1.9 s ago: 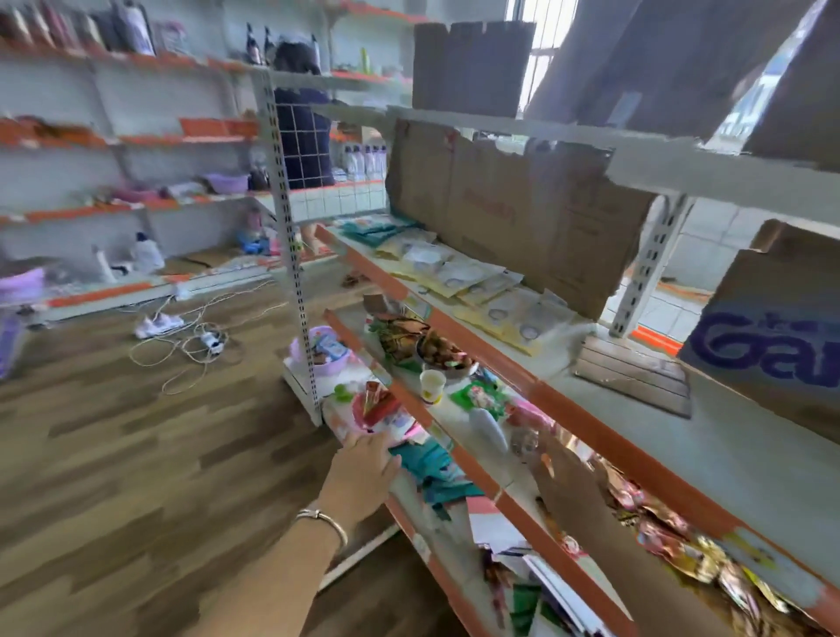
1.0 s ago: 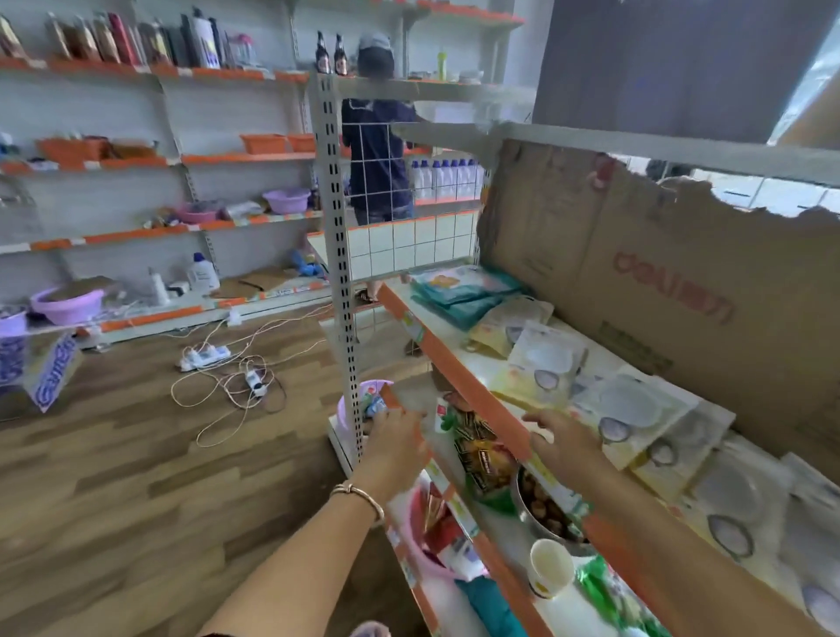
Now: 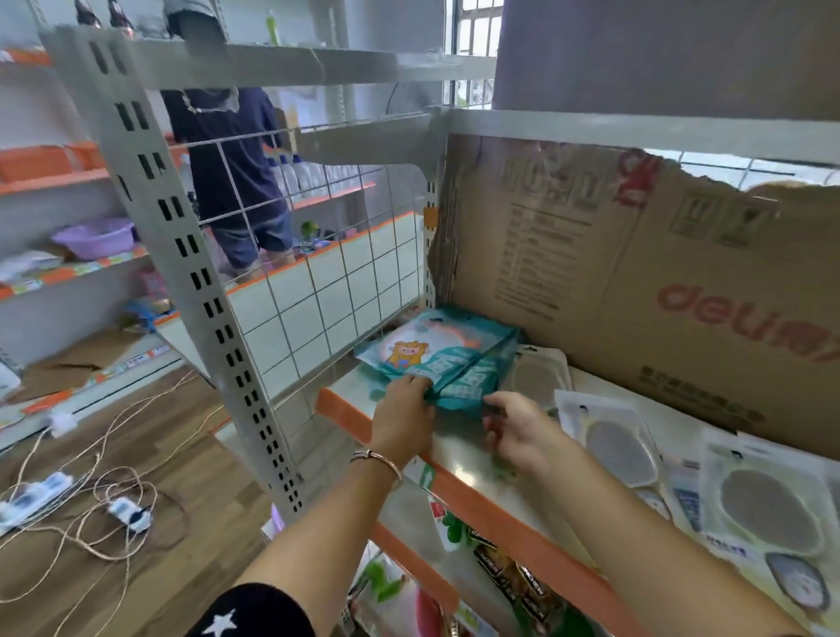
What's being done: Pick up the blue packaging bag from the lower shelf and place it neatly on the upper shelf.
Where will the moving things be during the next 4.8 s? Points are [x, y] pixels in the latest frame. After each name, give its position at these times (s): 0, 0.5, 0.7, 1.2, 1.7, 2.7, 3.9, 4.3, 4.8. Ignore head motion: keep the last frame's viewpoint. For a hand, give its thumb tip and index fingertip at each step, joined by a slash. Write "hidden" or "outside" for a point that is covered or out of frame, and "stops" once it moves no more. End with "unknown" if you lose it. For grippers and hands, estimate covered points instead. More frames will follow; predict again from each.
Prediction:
teal bag with orange sun cartoon: [430, 348] [424, 347] [424, 348] [502, 400] [522, 441] [593, 467] hidden hidden hidden
teal bag with yellow sun cartoon: [475, 378] [474, 378] [475, 365] [596, 390] [674, 466] [732, 520] hidden hidden hidden
left hand: [432, 402]/[433, 385] [415, 383]/[421, 380] [415, 376]/[423, 371] [549, 446]/[547, 436] [507, 435]/[462, 416] [583, 466]/[579, 473] unknown
right hand: [483, 404]/[480, 404] [473, 390]/[470, 393] [484, 370]/[479, 389] [594, 410]/[596, 416] [717, 473]/[719, 470] [818, 577]/[801, 579] unknown

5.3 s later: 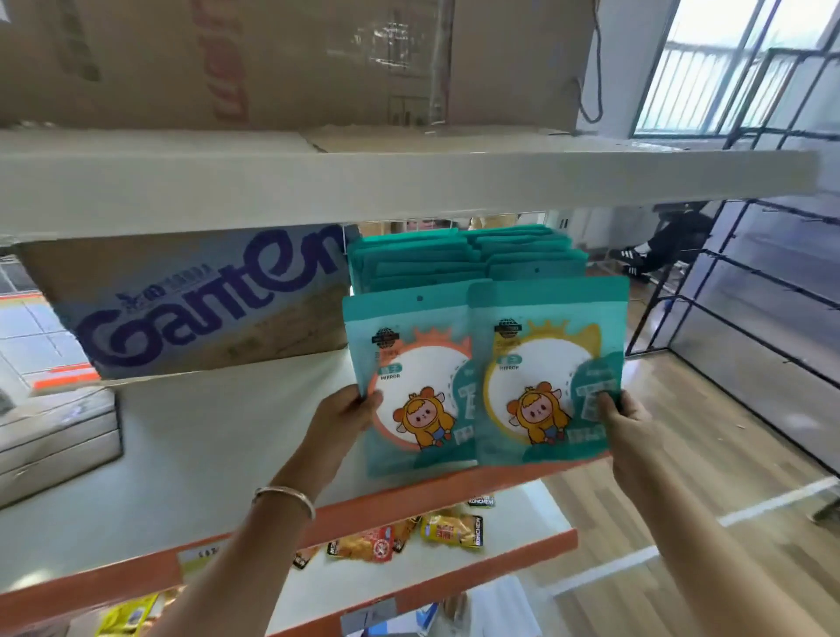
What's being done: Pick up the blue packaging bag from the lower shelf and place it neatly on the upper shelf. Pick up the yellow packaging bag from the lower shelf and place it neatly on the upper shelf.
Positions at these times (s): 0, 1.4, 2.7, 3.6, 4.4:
teal bag with orange sun cartoon: [417, 378] [442, 343] [370, 371] stops
teal bag with yellow sun cartoon: [549, 372] [556, 321] hidden hidden hidden
left hand: [380, 393]/[384, 404] [403, 373]/[371, 366] outside outside outside
right hand: [599, 394]/[585, 392] [556, 357]/[592, 345] outside/[103, 604] outside outside

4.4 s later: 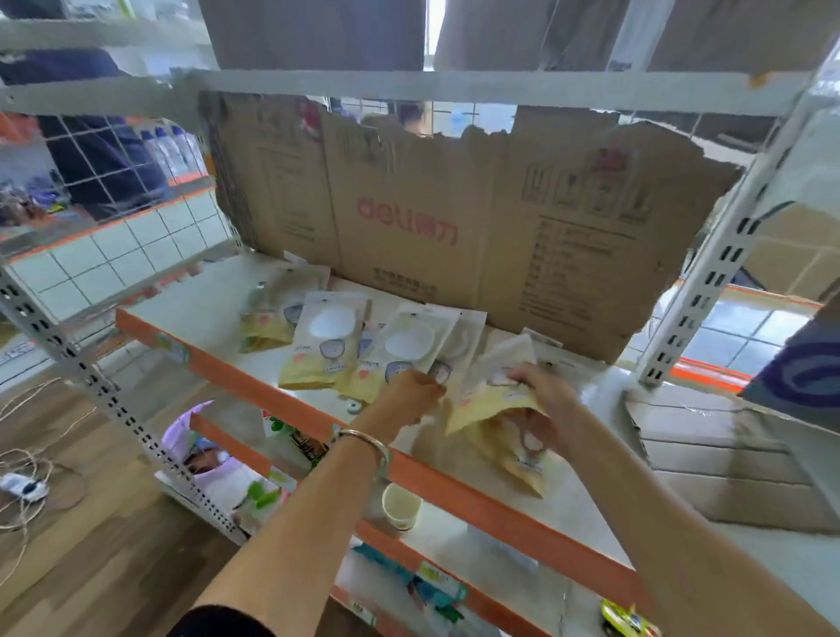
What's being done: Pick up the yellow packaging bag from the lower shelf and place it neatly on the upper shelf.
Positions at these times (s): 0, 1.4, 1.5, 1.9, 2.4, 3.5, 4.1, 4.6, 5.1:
yellow and white mirror bag: [492, 387] [488, 425] [488, 425] [494, 433] [669, 548] outside outside outside outside
yellow and white mirror bag: [525, 444] [525, 444] [528, 378] [544, 380] [776, 601] outside outside outside outside
left hand: [443, 386]/[440, 395] [460, 406]/[440, 408] [462, 408]/[441, 408] [468, 410]/[462, 413] [625, 501]/[620, 502] outside outside outside outside
right hand: [503, 376]/[500, 381] [548, 396]/[548, 395] [546, 396]/[551, 399] [534, 412]/[542, 422] [728, 520]/[726, 535] outside outside outside outside

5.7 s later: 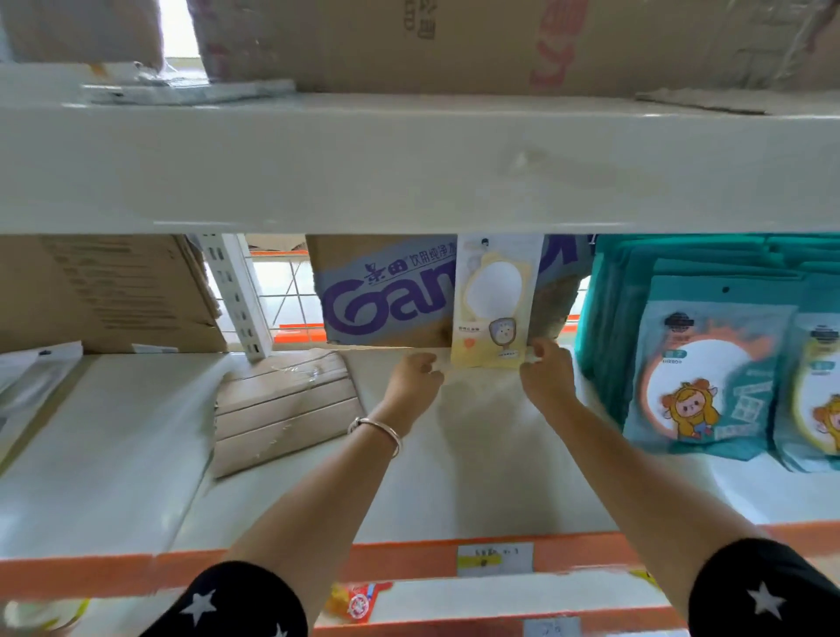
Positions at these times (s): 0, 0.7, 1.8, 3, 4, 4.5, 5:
yellow and white bag with green-rimmed mirror: [20, 381] [20, 381] [20, 381] outside outside [80, 496] [304, 505]
yellow and white mirror bag: [39, 394] [39, 394] [39, 394] [41, 462] [100, 506] [241, 487] [495, 511]
left hand: [436, 378]/[438, 357] [395, 594]/[411, 526] outside outside outside [22, 494]/[28, 498] [279, 505]/[278, 507]
right hand: [523, 367]/[519, 348] [434, 550]/[452, 535] outside outside outside [153, 490]/[149, 504] [483, 535]/[488, 532]

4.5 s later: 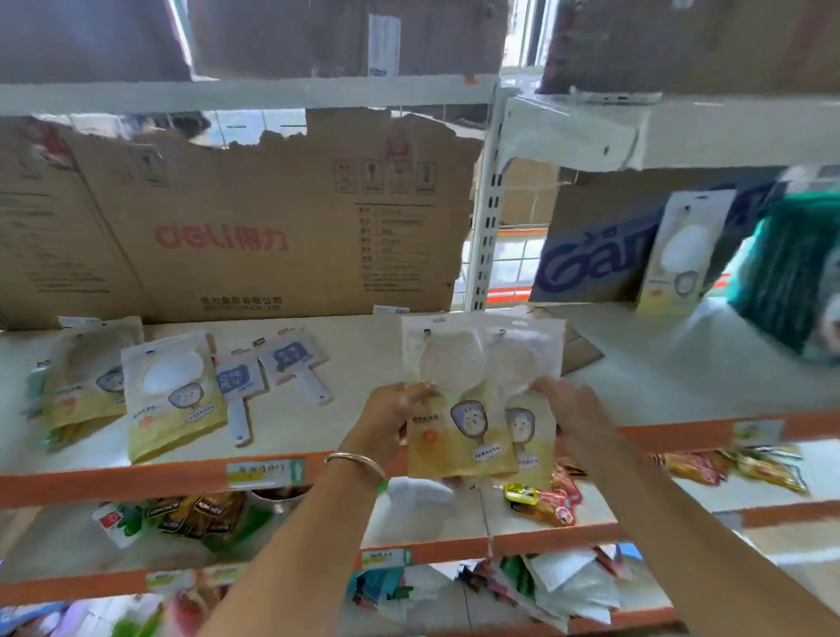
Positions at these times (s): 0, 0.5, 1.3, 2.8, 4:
yellow and white bag with green-rimmed mirror: [457, 397] [688, 386] [715, 278] [740, 244] [735, 251]
yellow and white mirror bag: [528, 401] [746, 406] [702, 286] hidden hidden
left hand: [440, 390]/[440, 394] [641, 384]/[637, 386] [660, 292]/[661, 297] [674, 257]/[633, 259] [719, 443]/[705, 442]
right hand: [527, 385]/[528, 394] [783, 397]/[772, 401] [739, 275]/[728, 279] [700, 266]/[700, 249] [725, 408]/[684, 401]

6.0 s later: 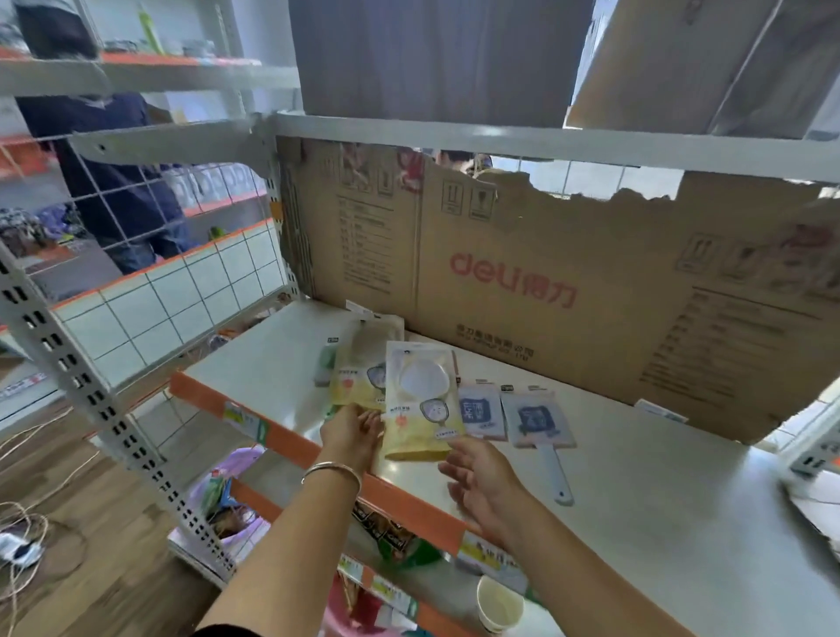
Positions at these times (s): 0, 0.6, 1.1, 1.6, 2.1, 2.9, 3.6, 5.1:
yellow and white mirror bag: [423, 399] [417, 403] [491, 414] [546, 515] [530, 529] outside outside hidden
yellow and white bag with green-rimmed mirror: [364, 364] [360, 374] [391, 400] [466, 488] [458, 481] outside outside outside
left hand: [366, 413]/[367, 411] [382, 413]/[379, 418] [401, 425]/[389, 431] [436, 507]/[427, 531] [448, 475]/[433, 464] [743, 633]/outside outside outside
right hand: [443, 445]/[441, 448] [422, 436]/[421, 445] [523, 440]/[510, 429] [566, 512]/[572, 528] [531, 530]/[537, 538] outside outside outside

